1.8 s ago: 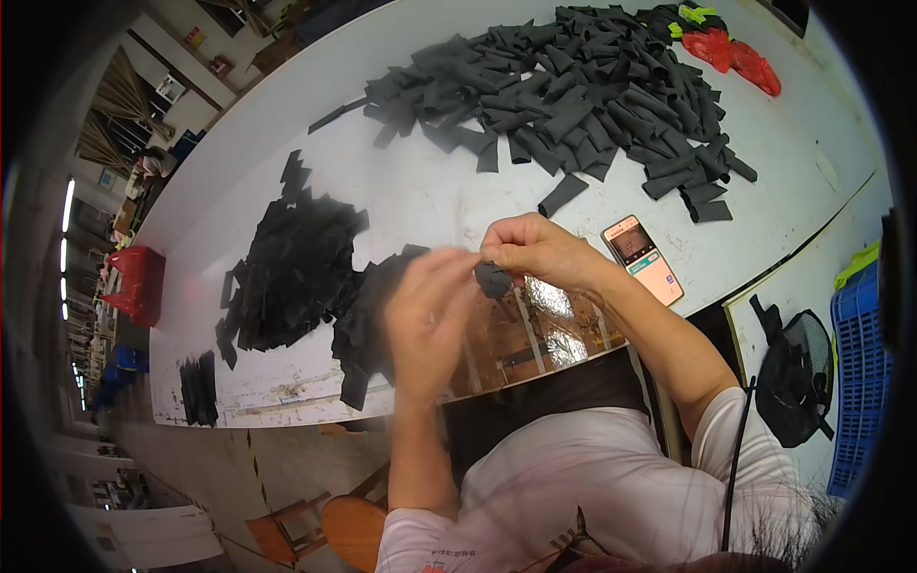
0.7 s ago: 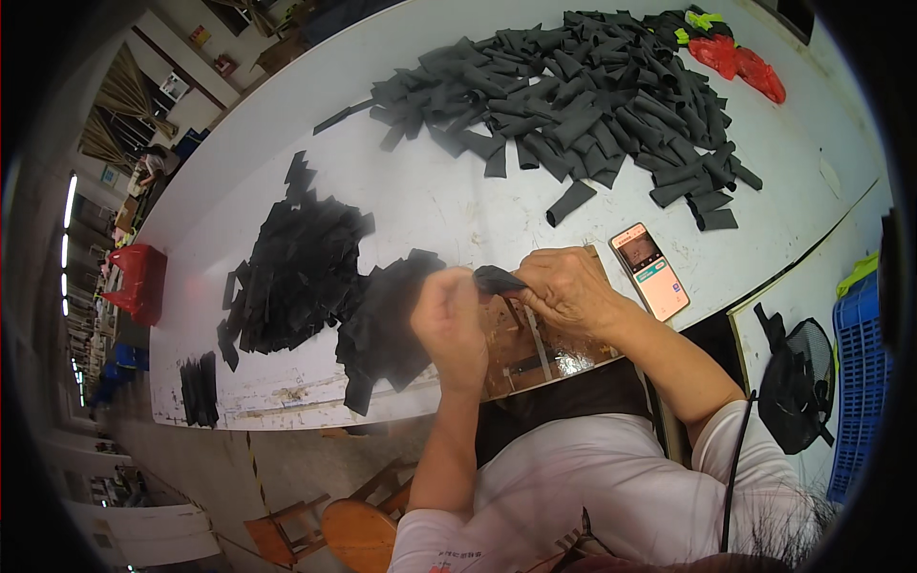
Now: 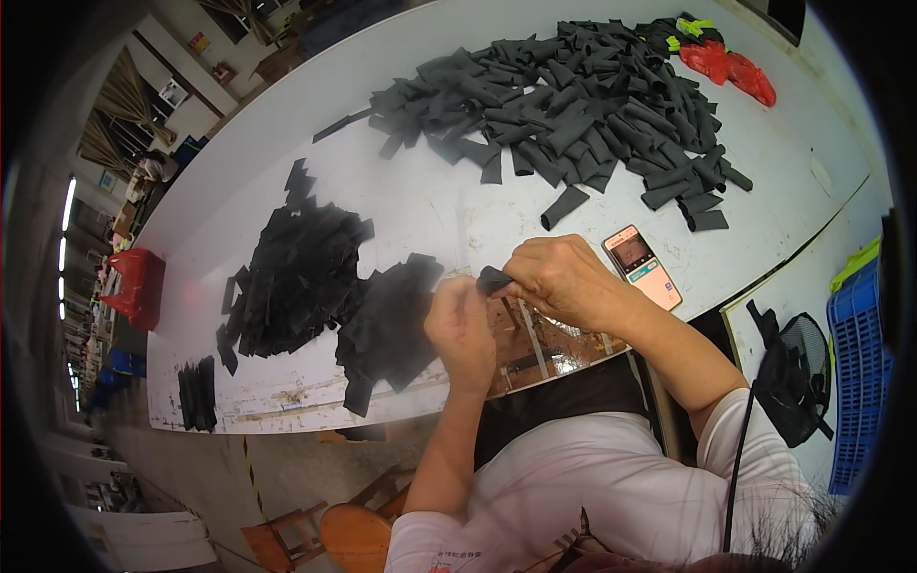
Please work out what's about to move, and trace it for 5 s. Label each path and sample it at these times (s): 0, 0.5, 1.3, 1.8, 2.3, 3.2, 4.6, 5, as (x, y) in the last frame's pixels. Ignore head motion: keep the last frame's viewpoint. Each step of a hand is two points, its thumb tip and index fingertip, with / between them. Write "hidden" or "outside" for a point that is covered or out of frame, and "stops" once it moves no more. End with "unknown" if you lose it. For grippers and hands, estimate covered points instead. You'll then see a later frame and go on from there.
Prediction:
left hand: (475, 287)/(480, 291) (474, 274)/(477, 283) (481, 275)/(482, 278) (476, 294)/(484, 293) (496, 295)/(497, 266) (522, 295)/(514, 279) (449, 395)/(461, 382) (447, 402)/(452, 382)
right hand: (512, 288)/(519, 275) (500, 288)/(513, 286) (502, 285)/(508, 284) (505, 300)/(517, 293) (510, 312)/(513, 295) (518, 316)/(520, 307) (468, 363)/(459, 372) (477, 357)/(475, 370)

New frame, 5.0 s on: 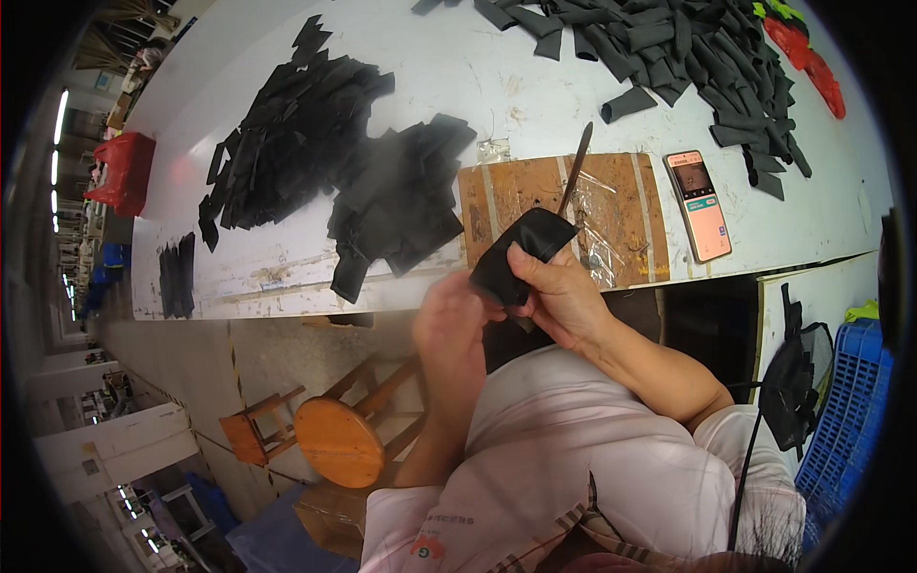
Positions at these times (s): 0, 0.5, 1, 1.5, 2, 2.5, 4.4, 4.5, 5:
dark grey fabric sleeve: (519, 254) (478, 251) (474, 232) (518, 233) (548, 261) (555, 144) hidden hidden hidden
left hand: (465, 300)/(473, 274) (469, 284)/(465, 275) (496, 274)/(491, 269) (495, 262)/(483, 243) (551, 284)/(544, 253) (510, 123)/(526, 100) (445, 199)/(438, 185) (436, 223)/(417, 204) (413, 201)/(400, 186)
right hand: (513, 248)/(506, 264) (545, 277)/(560, 272) (523, 275)/(523, 263) (526, 269)/(530, 277) (564, 245)/(565, 257) (571, 112)/(585, 145) (581, 27)/(594, 59) outside/(624, 47) (564, 271)/(568, 275)

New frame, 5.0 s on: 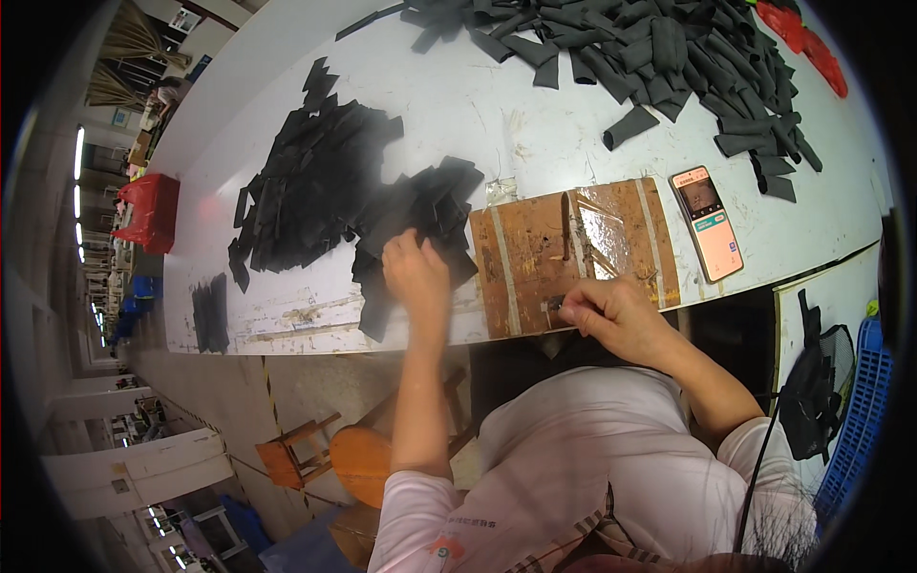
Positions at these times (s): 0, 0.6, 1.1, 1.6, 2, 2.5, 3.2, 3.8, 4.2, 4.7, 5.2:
dark grey fabric sleeve: hidden (496, 282) (521, 280) (515, 286) (514, 293) (512, 325) (543, 305) (535, 207) (516, 223) (556, 225) (535, 227)
left hand: (429, 245)/(416, 232) (473, 310)/(490, 298) (490, 342)/(480, 314) (493, 328)/(488, 318) (513, 325)/(512, 321) (507, 324)/(492, 297) (536, 316)/(527, 286) (498, 199)/(522, 171) (494, 219)/(509, 188) (551, 230)/(535, 191) (553, 228)/(543, 192)
right hand: (570, 311)/(575, 313) (534, 282)/(521, 303) (524, 284)/(512, 308) (511, 300)/(510, 321) (530, 327)/(529, 309) (524, 312)/(522, 316) (553, 297)/(557, 300) (555, 174)/(562, 203) (537, 189)/(557, 214) (562, 208)/(565, 212) (564, 243)/(570, 233)

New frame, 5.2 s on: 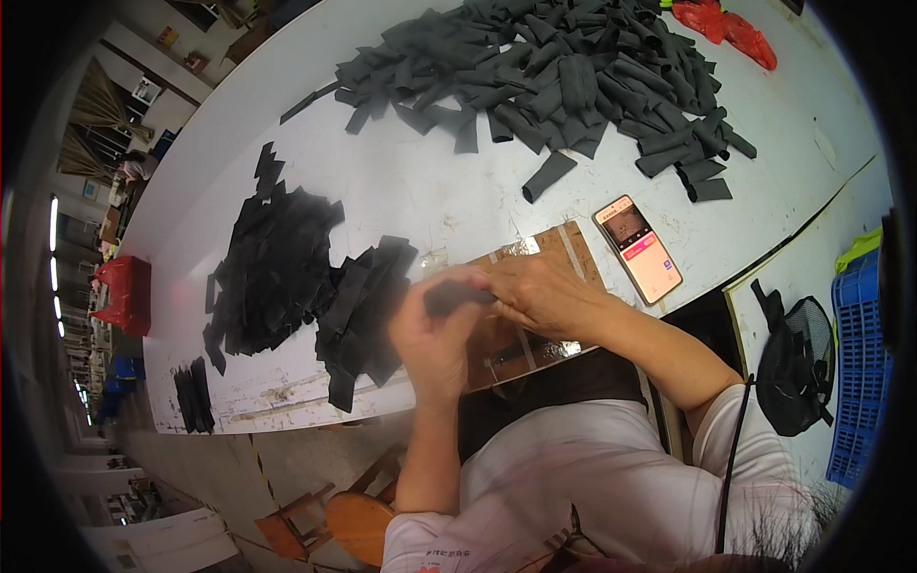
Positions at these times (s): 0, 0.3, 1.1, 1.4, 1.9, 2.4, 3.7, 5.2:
dark grey fabric sleeve: (456, 297) (491, 284) (459, 247) hidden hidden hidden hidden hidden
dark grey fabric sleeve: hidden hidden hidden hidden hidden (469, 358) (482, 356) (486, 366)
left hand: (465, 298)/(454, 267) (510, 292)/(499, 278) (392, 301)/(391, 287) (359, 319)/(338, 309) (374, 340)/(368, 340) (439, 375)/(426, 365) (459, 377)/(456, 365) (484, 375)/(473, 350)
right hand: (489, 304)/(495, 293) (498, 311)/(496, 303) (478, 286)/(501, 284) (525, 135)/(516, 163) (484, 356)/(495, 363) (472, 368)/(483, 363) (497, 389)/(491, 361) (490, 353)/(494, 358)

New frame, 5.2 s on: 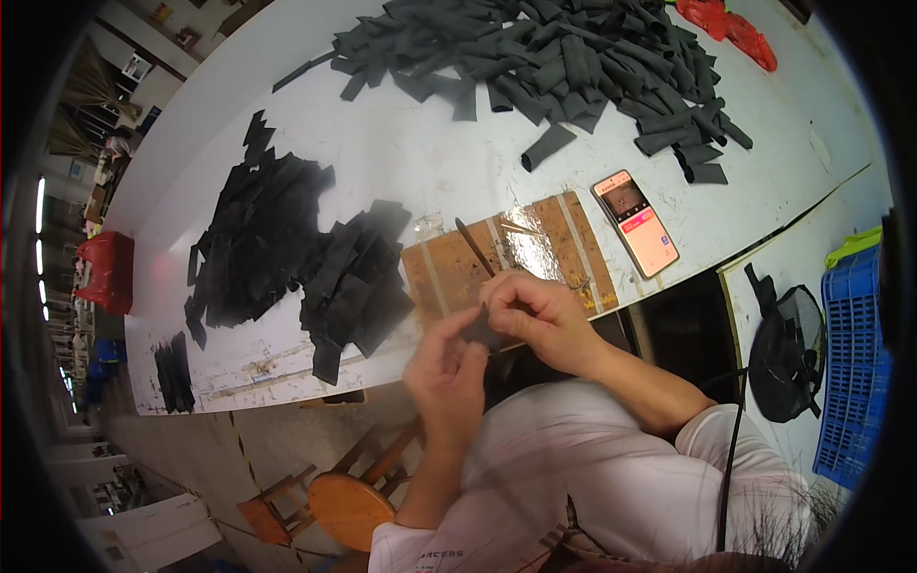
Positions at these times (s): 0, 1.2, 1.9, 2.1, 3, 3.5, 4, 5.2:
dark grey fabric sleeve: (484, 329) (438, 251) (480, 248) (467, 251) (475, 251) (473, 242) (448, 252) hidden
left hand: (483, 339)/(471, 313) (433, 261)/(432, 248) (492, 252)/(491, 242) (477, 252)/(482, 230) (482, 255)/(482, 228) (487, 244)/(487, 226) (392, 250)/(401, 233) (349, 313)/(343, 306)
right hand: (489, 315)/(493, 321) (477, 269)/(477, 231) (497, 268)/(492, 259) (491, 263)/(495, 256) (492, 269)/(482, 257) (489, 264)/(481, 256) (491, 262)/(502, 257) (450, 340)/(461, 331)

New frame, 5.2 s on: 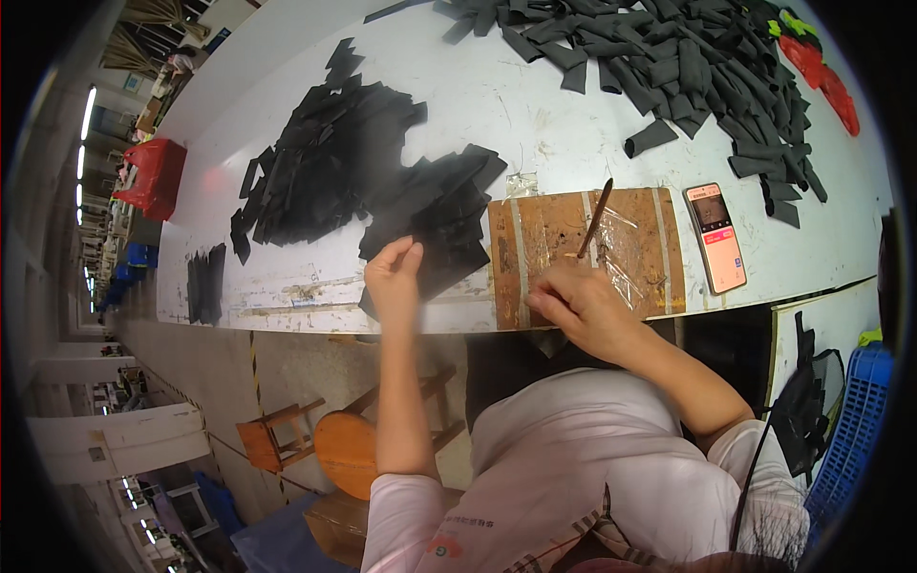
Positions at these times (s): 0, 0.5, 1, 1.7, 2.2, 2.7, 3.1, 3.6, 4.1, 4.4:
dark grey fabric sleeve: hidden (529, 291) (552, 297) (560, 305) (550, 311) (514, 280) (547, 294) (589, 284) (611, 237) (579, 202)
left hand: (418, 252)/(413, 243) (493, 280)/(490, 274) (520, 294)/(518, 279) (534, 324)/(537, 314) (536, 311)/(537, 305) (545, 300)/(534, 290) (538, 302)/(533, 283) (576, 308)/(576, 279) (589, 224)/(580, 169) (540, 191)/(571, 170)
right hand: (532, 301)/(542, 295) (532, 290)/(549, 289) (548, 317)/(559, 314) (572, 311)/(576, 297) (566, 330)/(567, 306) (571, 299)/(570, 290) (567, 298)/(565, 306) (609, 286)/(605, 287) (638, 198)/(632, 224) (591, 185)/(592, 209)

